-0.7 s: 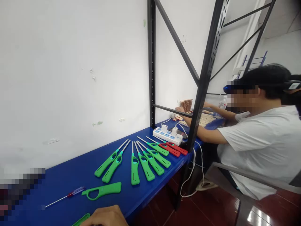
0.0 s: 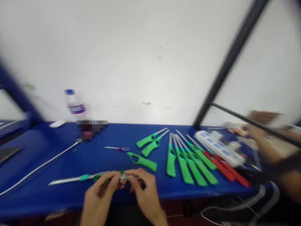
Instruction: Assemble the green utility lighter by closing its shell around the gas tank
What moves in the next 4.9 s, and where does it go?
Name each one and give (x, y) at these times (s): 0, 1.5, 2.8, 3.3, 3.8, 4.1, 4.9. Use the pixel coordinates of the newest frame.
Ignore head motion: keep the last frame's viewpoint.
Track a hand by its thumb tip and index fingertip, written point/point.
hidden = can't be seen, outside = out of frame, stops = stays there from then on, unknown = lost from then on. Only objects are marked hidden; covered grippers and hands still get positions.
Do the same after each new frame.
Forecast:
clear gas tank: (125, 178) (134, 172) (111, 191) (113, 183) (122, 169) stops
left hand: (120, 177)/(120, 178) (94, 177)/(100, 171) (103, 177)/(109, 171) (105, 175)/(110, 168) (106, 173)/(112, 169) stops
right hand: (128, 177)/(122, 175) (135, 165)/(131, 178) (114, 173)/(113, 183) (118, 169)/(114, 179) (122, 169)/(123, 168) (120, 165)/(122, 172) (119, 165)/(117, 170)

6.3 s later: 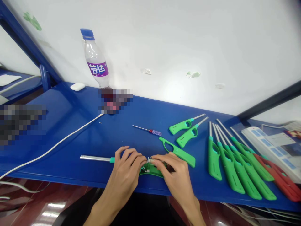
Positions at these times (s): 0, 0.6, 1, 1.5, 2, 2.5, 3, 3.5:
clear gas tank: (158, 161) (159, 162) (158, 166) (156, 167) (155, 167) hidden hidden hidden
left hand: (142, 160)/(147, 162) (141, 161)/(147, 157) (135, 171)/(139, 161) (137, 170)/(141, 161) (136, 170)/(143, 162) (124, 168)/(132, 161) (121, 164)/(130, 162) (116, 164)/(133, 161)
right hand: (153, 159)/(150, 161) (156, 163)/(155, 160) (157, 166)/(155, 162) (157, 168)/(151, 161) (160, 168)/(150, 160) (147, 168)/(141, 163) (148, 169)/(142, 165) (149, 167)/(143, 165)

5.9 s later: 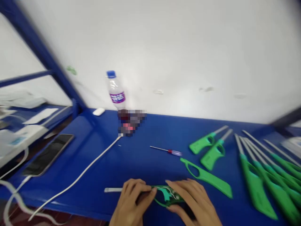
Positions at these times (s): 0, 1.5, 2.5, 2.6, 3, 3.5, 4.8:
left hand: (144, 195)/(158, 191) (143, 186)/(150, 189) (139, 191)/(153, 192) (140, 192)/(155, 194) (143, 192)/(156, 189) (150, 187)/(161, 186) (155, 192)/(163, 189)
right hand: (173, 206)/(169, 187) (167, 200)/(159, 186) (168, 200)/(157, 186) (168, 200)/(158, 185) (168, 200)/(158, 186) (169, 200)/(164, 187) (174, 197)/(171, 189)

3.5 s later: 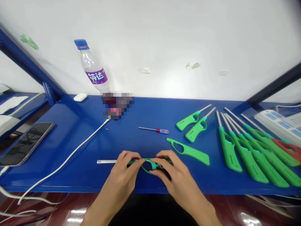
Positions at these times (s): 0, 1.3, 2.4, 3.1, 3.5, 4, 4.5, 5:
green lighter shell cover: (189, 151) (189, 151) (190, 151) (159, 167) (161, 167) (161, 167) (162, 169) (164, 169)
left hand: (137, 162)/(147, 160) (142, 165)/(148, 162) (133, 165)/(138, 157) (132, 164)/(141, 161) (134, 165)/(143, 161) (131, 165)/(144, 162) (136, 166)/(147, 161) (136, 163)/(141, 163)
right hand: (155, 170)/(150, 160) (159, 167)/(156, 161) (203, 161)/(199, 154) (174, 172)/(166, 161) (175, 172)/(167, 163) (175, 172)/(169, 163) (157, 180)/(152, 161) (159, 173)/(154, 160)

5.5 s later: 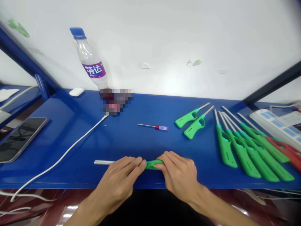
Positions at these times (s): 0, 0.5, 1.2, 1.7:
green lighter body with metal nozzle: (147, 165) (147, 165) (149, 170) (147, 172)
green lighter shell cover: (159, 164) (159, 165) (160, 170) (157, 173)
left hand: (130, 166)/(147, 164) (136, 168)/(135, 171) (135, 175)/(138, 175) (134, 178)/(137, 179)
right hand: (158, 161)/(159, 167) (160, 171)/(155, 161) (162, 173)/(161, 172) (161, 175)/(161, 177)

